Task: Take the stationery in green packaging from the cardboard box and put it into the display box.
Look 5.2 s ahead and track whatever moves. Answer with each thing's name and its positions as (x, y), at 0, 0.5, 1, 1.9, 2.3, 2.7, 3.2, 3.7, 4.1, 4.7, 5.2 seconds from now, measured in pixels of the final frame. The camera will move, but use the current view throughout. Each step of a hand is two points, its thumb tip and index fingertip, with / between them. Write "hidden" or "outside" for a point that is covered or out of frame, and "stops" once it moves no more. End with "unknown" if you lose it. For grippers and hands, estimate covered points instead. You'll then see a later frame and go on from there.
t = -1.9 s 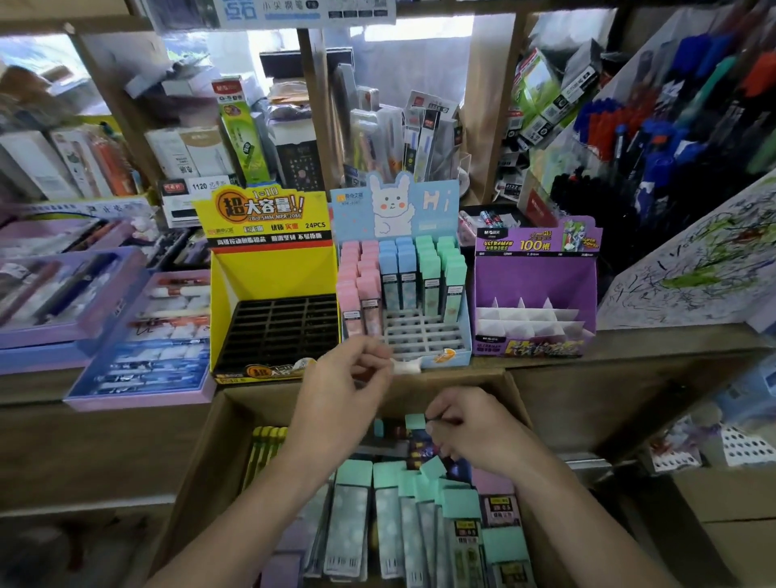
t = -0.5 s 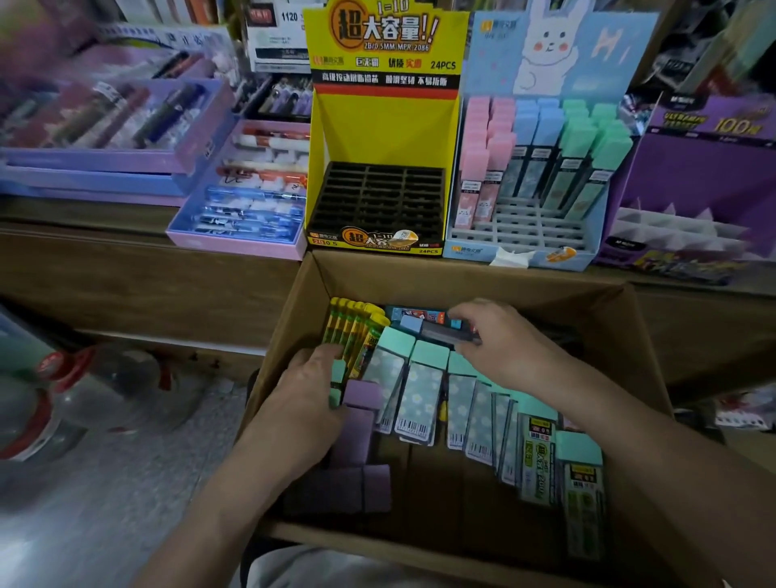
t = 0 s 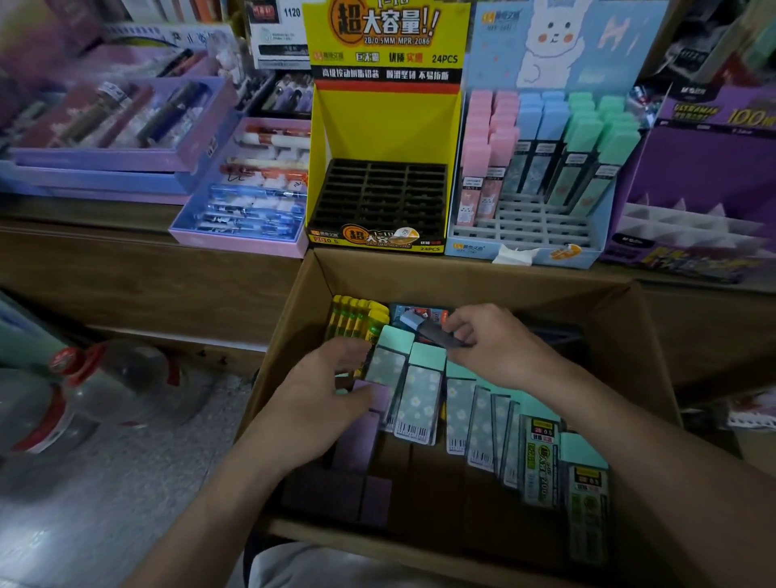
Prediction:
slim lead case with blue cap: (433, 331) (394, 354) (396, 374) (400, 381) (400, 366) (399, 355) (421, 350) (405, 338) (390, 333) (397, 328) (397, 326)
slim lead case with green cap: hidden hidden (521, 325) (519, 329) (519, 323) (503, 304) (471, 321) (484, 324) (493, 323) (508, 286) (567, 210)
slim lead case with green cap: hidden hidden (518, 354) (518, 354) (518, 354) (482, 334) (444, 341) (419, 330) (402, 333) (413, 330) (412, 323)
blue and red cartoon lead case: hidden hidden (517, 338) (512, 339) (513, 334) (507, 330) (465, 350) (459, 355) (463, 355) (439, 336) (438, 330)
left hand: (369, 386)/(375, 344) (394, 328)/(403, 339) (418, 346)/(418, 356) (427, 351)/(413, 369) (430, 354)/(419, 366) (423, 331)/(421, 340) (439, 313)/(451, 319) (429, 309)/(443, 314) (425, 303)/(432, 325) (443, 310)/(450, 306) (439, 308)/(449, 301)
right hand: (448, 349)/(442, 330) (461, 343)/(448, 326) (535, 356)/(521, 313) (515, 356)/(513, 340) (510, 351)/(513, 337) (474, 335)/(469, 310) (449, 341)/(439, 318) (461, 336)/(452, 312) (463, 339)/(459, 314) (513, 260)/(487, 271) (585, 188)/(598, 165)

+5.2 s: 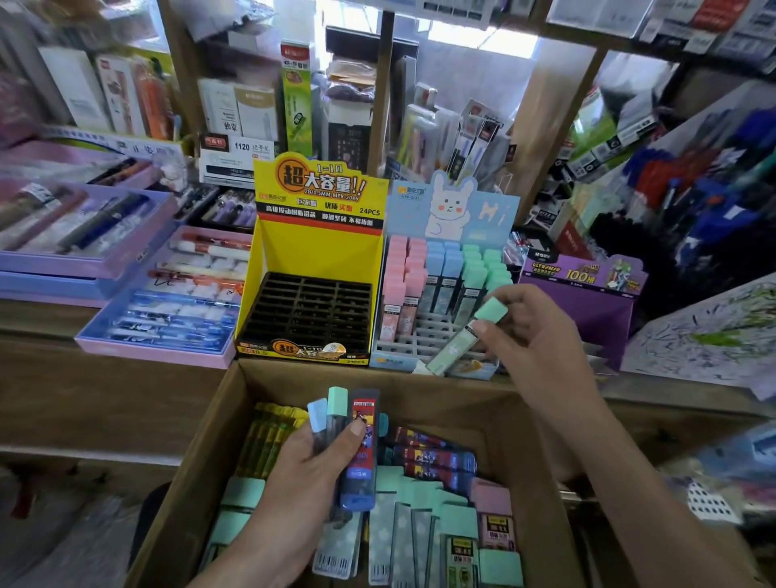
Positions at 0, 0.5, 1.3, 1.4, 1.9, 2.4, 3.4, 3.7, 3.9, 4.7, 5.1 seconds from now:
slim lead case with green cap: (466, 338) (480, 302) (472, 306) stops
blue and red cartoon lead case: (361, 449) (360, 448) (362, 451) (361, 451) (365, 449) (369, 446) (452, 392) (535, 336) (573, 303) (528, 306) (527, 310)
left hand: (362, 426)/(372, 418) (360, 423)/(366, 414) (362, 424)/(371, 413) (361, 424)/(370, 412) (366, 423)/(369, 413) (370, 420)/(375, 420) (348, 418)/(362, 425) (340, 416)/(367, 424) (345, 416)/(370, 423) stops
right hand: (477, 322)/(484, 308) (502, 287)/(501, 273) (486, 282)/(480, 271) (485, 282)/(480, 271) (424, 351)/(418, 356) (384, 402)/(380, 409) (455, 388)/(450, 376) (545, 334)/(536, 324) (582, 312)/(575, 302) (537, 304)/(532, 315) (537, 307)/(534, 328)

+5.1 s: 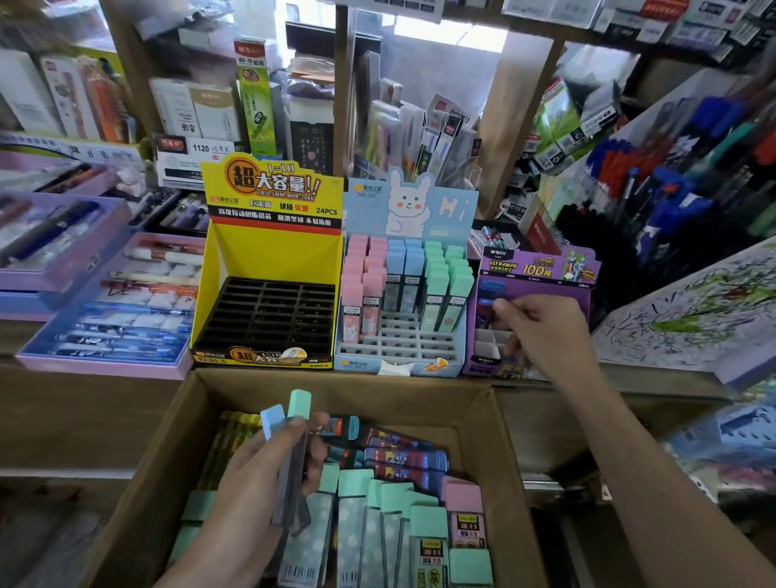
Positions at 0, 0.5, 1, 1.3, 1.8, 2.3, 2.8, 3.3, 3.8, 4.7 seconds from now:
slim lead case with blue cap: (284, 466) (290, 468) (294, 470) (294, 478) (296, 468) (296, 468) (301, 466) (301, 465) (300, 462) (379, 312)
slim lead case with green cap: (291, 458) (299, 457) (312, 458) (319, 454) (326, 453) (442, 319) (455, 309) stops
left hand: (306, 417)/(335, 425) (303, 414)/(340, 418) (312, 415)/(338, 438) (312, 415)/(348, 443) (342, 444)/(347, 440) (294, 422)/(339, 428) (307, 425)/(331, 426) (308, 426)/(328, 418) (314, 426)/(332, 419) (390, 295)/(397, 297)
right hand: (499, 301)/(497, 322) (459, 312)/(459, 330) (340, 403)/(338, 399) (348, 403)/(348, 401) (351, 407)/(350, 403) (466, 299)/(468, 291) (477, 292)/(475, 281) (467, 291)/(461, 283) (439, 353)/(434, 345) (406, 442)/(409, 439)

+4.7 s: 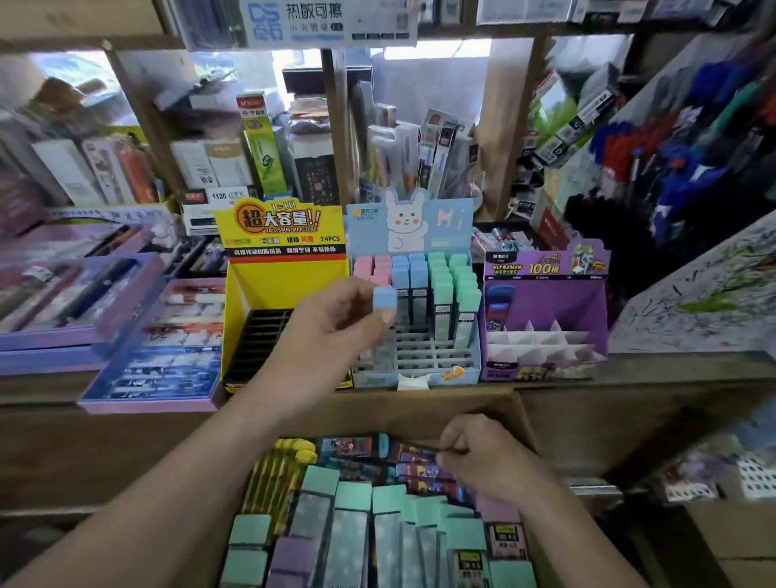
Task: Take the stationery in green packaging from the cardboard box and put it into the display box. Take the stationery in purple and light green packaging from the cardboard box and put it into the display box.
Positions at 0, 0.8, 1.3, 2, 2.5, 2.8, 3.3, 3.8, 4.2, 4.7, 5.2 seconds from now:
slim lead case with blue cap: (384, 329) (417, 295) (421, 299) stops
wide purple lead case: (290, 567) (290, 567) (290, 567) (290, 567) (290, 567) (290, 567) (290, 567) (290, 567) (290, 567) (290, 567) outside
left hand: (390, 311)/(396, 312) (416, 272)/(412, 270) (425, 274)/(418, 268) (420, 281)/(418, 277) (419, 272)/(419, 273) (414, 275)/(412, 270) (351, 386)/(356, 375) (271, 568)/(287, 509) outside outside outside/(263, 582)
right hand: (434, 454)/(436, 451) (437, 448)/(434, 441) (437, 450)/(433, 441) (437, 450)/(434, 442) (436, 452)/(435, 446) (436, 452)/(435, 445) (427, 450)/(422, 440) (357, 562)/(358, 534) outside outside outside/(291, 536)

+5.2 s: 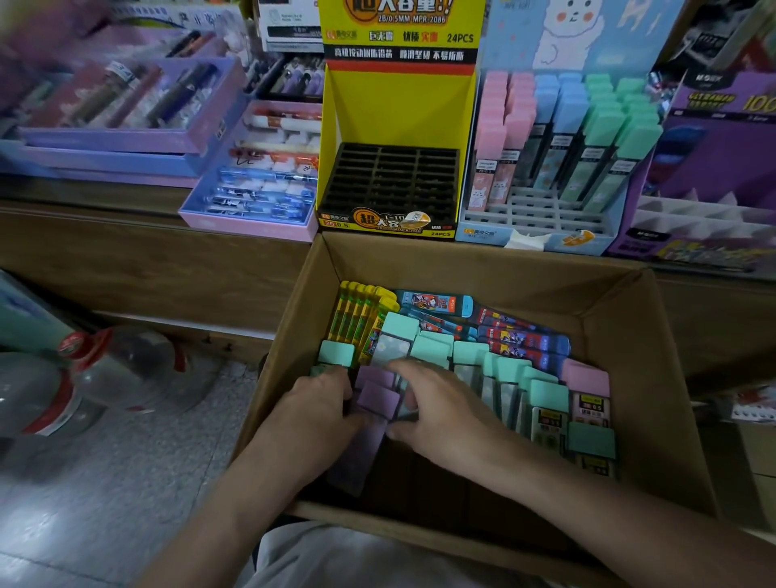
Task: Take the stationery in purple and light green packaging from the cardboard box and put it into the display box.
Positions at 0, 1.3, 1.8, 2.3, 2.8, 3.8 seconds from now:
wide pink lead case: (588, 400) (591, 401) (570, 393) (560, 357) (516, 323) (495, 205)
wide pink lead case: hidden hidden hidden (541, 357) (497, 348) (390, 259)
wide purple lead case: (364, 439) (436, 392) (422, 387) (424, 368) (462, 336) (359, 262)
wide purple lead case: (364, 410) (408, 399) (406, 389) (409, 373) (442, 344) (345, 277)
left hand: (376, 406)/(354, 396) (458, 373)/(426, 365) (450, 369)/(443, 361) (448, 364)/(458, 367) (490, 309)/(507, 319) (371, 237)/(396, 236)
right hand: (380, 427)/(378, 366) (583, 379)/(562, 347) (560, 389)/(540, 332) (564, 341)/(556, 289) (538, 293)/(522, 260) (533, 170)/(520, 166)

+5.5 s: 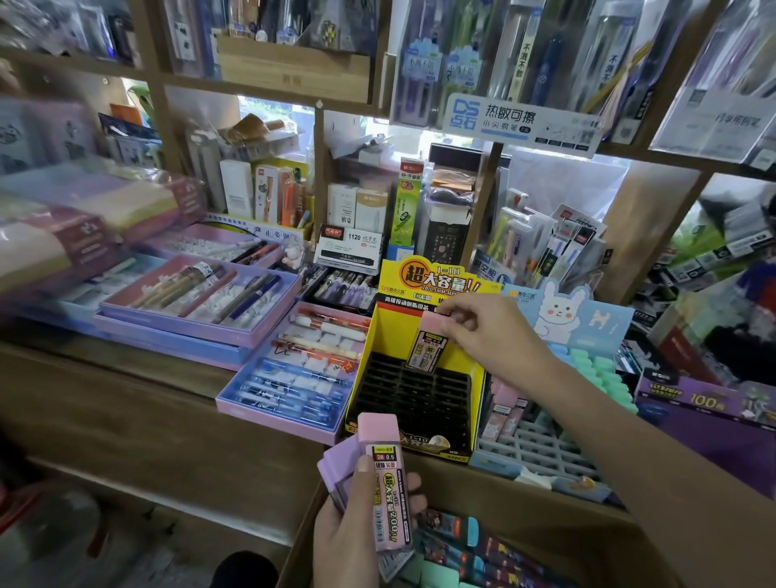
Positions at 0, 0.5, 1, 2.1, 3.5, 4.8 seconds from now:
wide pink lead case: hidden hidden (405, 487) (433, 344) (422, 353) hidden
wide purple lead case: hidden hidden (374, 496) (383, 516) (389, 509) (403, 359)
wide purple lead case: hidden hidden (360, 500) (360, 516) (366, 511) (377, 516)
right hand: (442, 321)/(434, 311) (444, 327)/(429, 313) (418, 390)/(412, 377) (439, 321)/(448, 320) (444, 326)/(431, 324) (421, 332)/(422, 327)

